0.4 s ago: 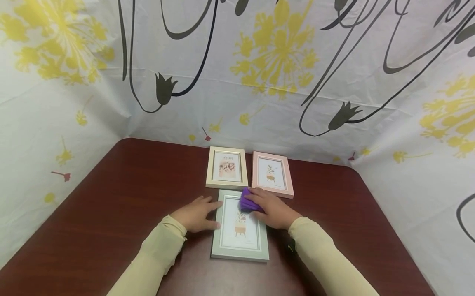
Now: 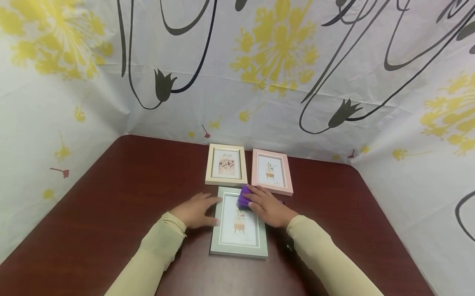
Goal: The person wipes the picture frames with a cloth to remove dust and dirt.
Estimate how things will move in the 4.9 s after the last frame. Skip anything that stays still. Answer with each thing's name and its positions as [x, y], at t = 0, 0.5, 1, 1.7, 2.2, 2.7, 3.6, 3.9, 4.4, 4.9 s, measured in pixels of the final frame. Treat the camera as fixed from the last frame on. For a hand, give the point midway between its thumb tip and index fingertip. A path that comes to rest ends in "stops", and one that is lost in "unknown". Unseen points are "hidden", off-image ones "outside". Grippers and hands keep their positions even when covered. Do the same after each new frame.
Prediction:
purple cloth with black trim: [248, 198] [250, 198] [249, 199] [252, 227] [255, 249] [253, 229] [254, 200] [252, 218] [252, 237] [252, 209]
right hand: [250, 199] [253, 194] [252, 198] [255, 227] [258, 250] [258, 229] [261, 201] [256, 217] [258, 237] [258, 207]

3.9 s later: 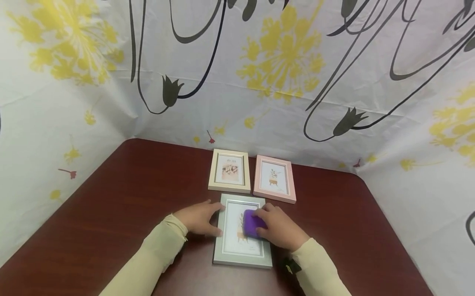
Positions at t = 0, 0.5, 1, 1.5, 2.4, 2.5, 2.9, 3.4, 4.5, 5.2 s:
purple cloth with black trim: [255, 224] [254, 244] [254, 215] [253, 218] [247, 240] [247, 239] [245, 231] [229, 249] [249, 241] [244, 240]
right hand: [259, 223] [260, 243] [260, 213] [258, 217] [254, 237] [254, 234] [248, 226] [234, 245] [251, 239] [239, 248]

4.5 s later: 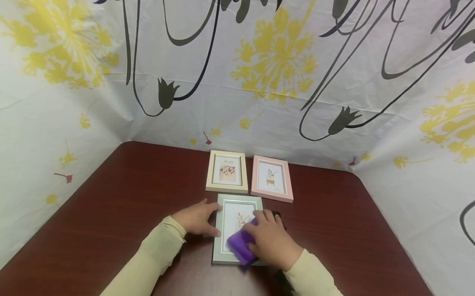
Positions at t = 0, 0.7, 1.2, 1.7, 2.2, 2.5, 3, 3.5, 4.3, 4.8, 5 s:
purple cloth with black trim: [246, 241] [242, 239] [227, 255] [236, 251] [245, 252] [247, 250] [254, 227] [252, 225] [247, 239] [230, 250] [231, 250]
right hand: [249, 239] [237, 247] [222, 262] [234, 260] [249, 259] [252, 250] [252, 230] [252, 227] [248, 239] [227, 257] [227, 258]

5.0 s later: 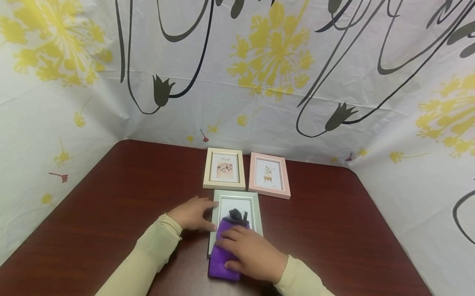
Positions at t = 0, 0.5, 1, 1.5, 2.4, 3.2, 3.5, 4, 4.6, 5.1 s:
purple cloth with black trim: [229, 247] [247, 248] [230, 247] [244, 246] [253, 227] [256, 214] [255, 214] [247, 213] [236, 211] [245, 212]
right hand: [224, 255] [245, 254] [227, 253] [240, 255] [256, 229] [254, 217] [253, 219] unknown

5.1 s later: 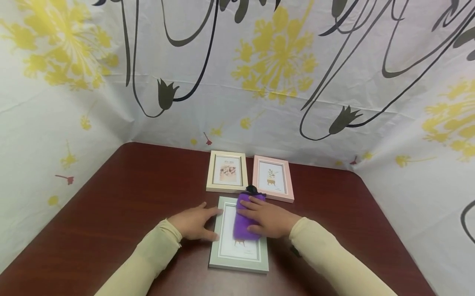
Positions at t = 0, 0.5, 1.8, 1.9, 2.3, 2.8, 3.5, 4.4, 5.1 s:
purple cloth with black trim: [249, 215] [251, 215] [247, 212] [247, 213] [244, 218] [249, 216] [238, 217] [253, 212] [267, 213]
right hand: [246, 219] [247, 219] [242, 215] [242, 217] [242, 219] [246, 219] [234, 221] [250, 212] [273, 208]

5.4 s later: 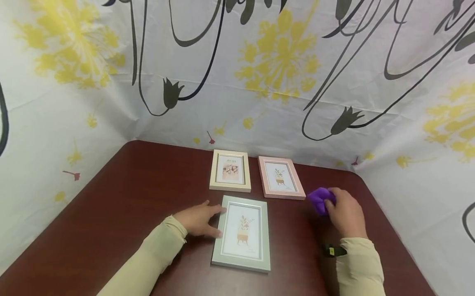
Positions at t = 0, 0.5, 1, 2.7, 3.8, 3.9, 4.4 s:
purple cloth with black trim: [292, 212] [323, 214] stops
pale green picture frame: [243, 232] [242, 233] [229, 231] [125, 184] stops
cream yellow picture frame: [230, 170] [230, 170] [230, 170] [230, 170] [229, 178] [228, 183] [231, 203]
left hand: [228, 223] [228, 223] [213, 223] [135, 165] [213, 185] [212, 190] [211, 216]

